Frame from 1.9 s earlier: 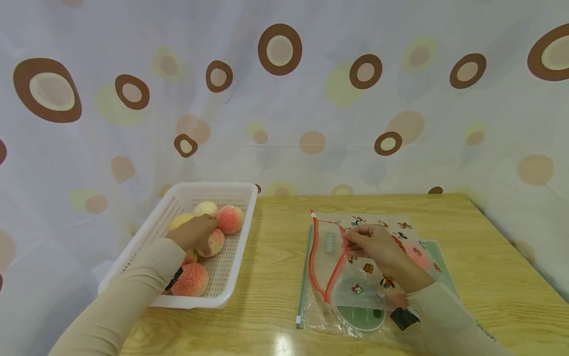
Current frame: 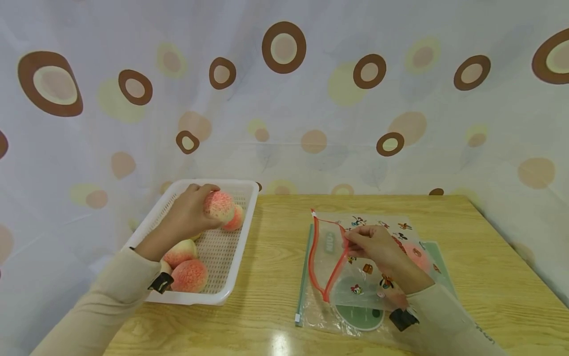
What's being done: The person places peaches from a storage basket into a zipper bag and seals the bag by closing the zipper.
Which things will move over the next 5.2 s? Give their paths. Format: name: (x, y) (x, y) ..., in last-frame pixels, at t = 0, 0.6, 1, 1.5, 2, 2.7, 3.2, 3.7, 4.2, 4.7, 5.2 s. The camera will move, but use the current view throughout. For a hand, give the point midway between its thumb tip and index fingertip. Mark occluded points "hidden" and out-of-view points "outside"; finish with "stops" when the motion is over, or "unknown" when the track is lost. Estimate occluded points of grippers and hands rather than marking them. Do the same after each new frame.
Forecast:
speckled pink and cream peach: (220, 207) (244, 219) (269, 232) (303, 259) (318, 268) (333, 275) (337, 281) stops
left hand: (230, 206) (254, 216) (279, 230) (309, 254) (326, 261) (334, 266) (337, 268) (334, 269) (322, 272) (299, 286) (267, 229)

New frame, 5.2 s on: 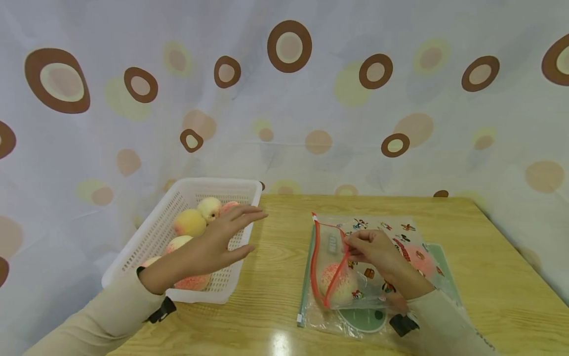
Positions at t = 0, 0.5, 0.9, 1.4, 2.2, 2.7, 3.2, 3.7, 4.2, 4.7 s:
red and pale yellow peach: (229, 210) (229, 210) (229, 210) (238, 215) (240, 215) (240, 214) (236, 201) (241, 195) (272, 216) (313, 247)
left hand: (269, 230) (244, 191) (246, 192) (250, 207) (249, 211) (249, 212) (245, 200) (255, 193) (286, 213) (321, 245)

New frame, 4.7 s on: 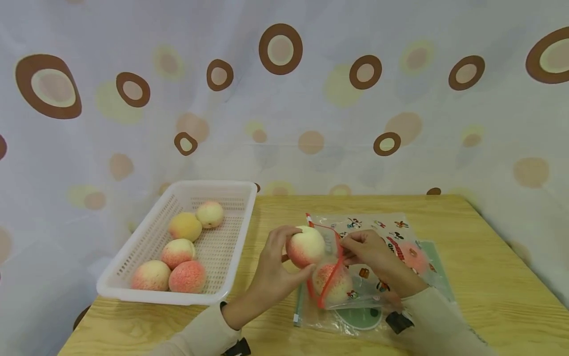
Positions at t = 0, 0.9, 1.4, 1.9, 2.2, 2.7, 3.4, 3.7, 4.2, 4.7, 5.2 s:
speckled pink and cream peach: (333, 283) (333, 283) (333, 283) (333, 283) (333, 283) (333, 283) (333, 283) (339, 285) (383, 268) (389, 269) (373, 276)
red and pale yellow peach: (306, 246) (316, 247) (318, 244) (321, 246) (327, 250) (338, 252) (338, 252) hidden hidden hidden hidden
clear cartoon-print bag with red zipper: (366, 261) (365, 260) (366, 261) (365, 260) (366, 261) (366, 261) (367, 263) (368, 263) (398, 256) (403, 250) (386, 262)
left hand: (315, 244) (322, 241) (324, 235) (321, 236) (324, 243) (317, 241) (320, 263) (324, 267) (357, 236) (362, 231) (329, 254)
right hand: (343, 244) (342, 241) (342, 242) (342, 242) (342, 243) (343, 242) (342, 243) (346, 241) (393, 211) (431, 198) (378, 217)

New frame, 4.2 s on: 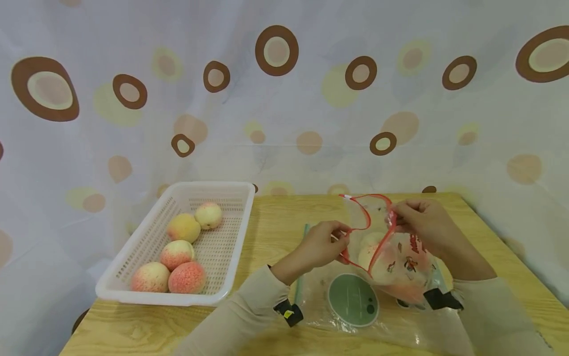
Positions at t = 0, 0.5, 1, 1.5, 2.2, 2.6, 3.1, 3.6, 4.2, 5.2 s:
speckled pink and cream peach: (380, 265) (386, 265) (371, 273) (364, 279) stops
clear cartoon-print bag with red zipper: (396, 253) (400, 246) (383, 259) (365, 259) stops
left hand: (355, 234) (360, 229) (327, 252) (310, 264) (310, 255) (310, 254) (311, 264) (263, 241) (221, 258) unknown
right hand: (390, 209) (426, 195) (376, 215) (345, 238) stops

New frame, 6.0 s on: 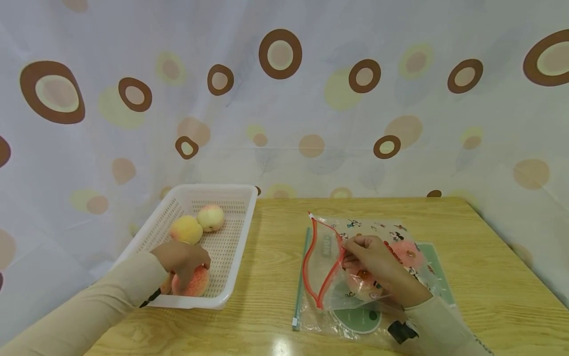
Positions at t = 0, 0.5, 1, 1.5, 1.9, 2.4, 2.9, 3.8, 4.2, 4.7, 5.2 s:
mostly red speckled peach: hidden (207, 260) (238, 241) (278, 244) (301, 258) (317, 267) (326, 278) stops

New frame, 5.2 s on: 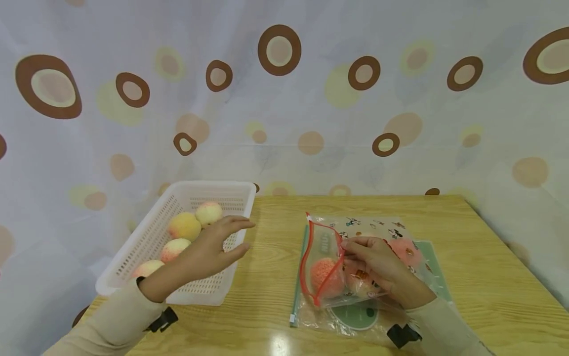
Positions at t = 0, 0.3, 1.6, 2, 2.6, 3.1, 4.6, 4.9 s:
cream peach with red blush: (175, 250) (175, 250) hidden hidden (184, 254) (189, 242) (280, 258) (295, 266)
left hand: (261, 233) (230, 219) unknown

